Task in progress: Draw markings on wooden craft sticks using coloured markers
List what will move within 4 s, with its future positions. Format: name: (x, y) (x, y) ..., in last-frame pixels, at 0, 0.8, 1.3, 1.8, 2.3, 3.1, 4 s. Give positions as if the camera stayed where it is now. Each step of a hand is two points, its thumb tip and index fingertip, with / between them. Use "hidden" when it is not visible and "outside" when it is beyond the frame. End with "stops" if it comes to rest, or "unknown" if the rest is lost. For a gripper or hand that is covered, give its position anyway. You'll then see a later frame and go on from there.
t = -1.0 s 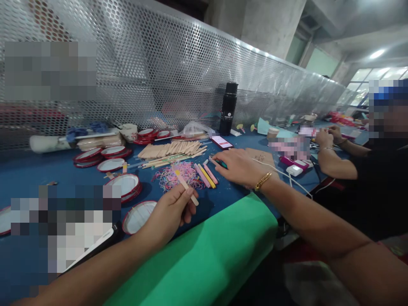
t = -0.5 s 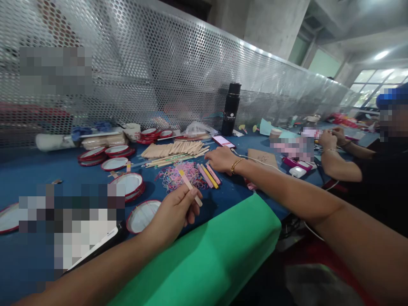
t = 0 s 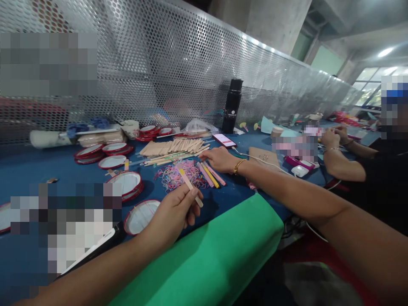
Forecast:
wooden craft stick with yellow marking: (191, 187) (190, 185) (184, 176) (202, 193) (205, 195) (198, 186) (185, 184)
peach marker: hidden (220, 161) (214, 161) (218, 197) (223, 203) (225, 185) (221, 143)
left hand: (200, 190)/(203, 201) (199, 187)/(202, 202) (193, 188)/(195, 191) (209, 200)/(210, 206) (210, 199)/(208, 216) (210, 195)/(216, 192) (194, 185)/(205, 194)
right hand: (209, 160)/(199, 159) (221, 165)/(221, 163) (220, 165)/(222, 166) (223, 193)/(228, 202) (237, 205)/(240, 202) (206, 205)/(205, 193) (214, 150)/(217, 151)

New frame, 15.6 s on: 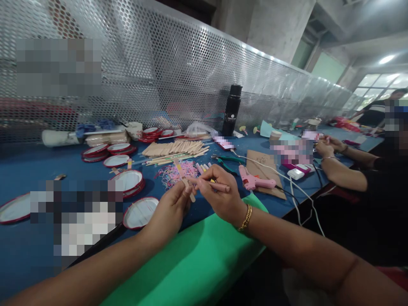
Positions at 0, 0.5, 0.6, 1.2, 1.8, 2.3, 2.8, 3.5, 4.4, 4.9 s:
right hand: (199, 180)/(202, 187) (198, 182)/(201, 187) (199, 180)/(203, 186) (200, 180)/(196, 181) (202, 179)/(204, 185) stops

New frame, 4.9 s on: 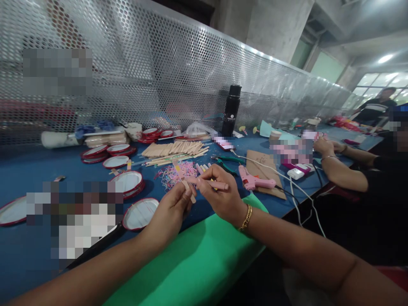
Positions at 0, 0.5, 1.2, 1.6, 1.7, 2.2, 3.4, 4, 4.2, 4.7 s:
right hand: (200, 180)/(203, 186) (198, 182)/(200, 187) (200, 180)/(203, 186) (200, 180)/(203, 186) (199, 181)/(202, 186) (200, 179)/(203, 185) (201, 180)/(204, 186) (200, 178)/(197, 180) stops

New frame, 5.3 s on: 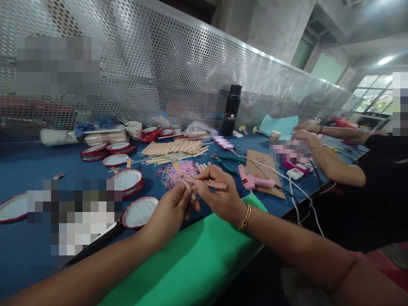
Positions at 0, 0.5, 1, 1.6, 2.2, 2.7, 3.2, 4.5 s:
right hand: (197, 184)/(198, 185) (199, 180)/(199, 183) (198, 180)/(197, 183) (198, 180)/(197, 183) (199, 179)/(199, 183) (198, 180)/(198, 184) (201, 178)/(196, 177) (200, 177)/(202, 184)

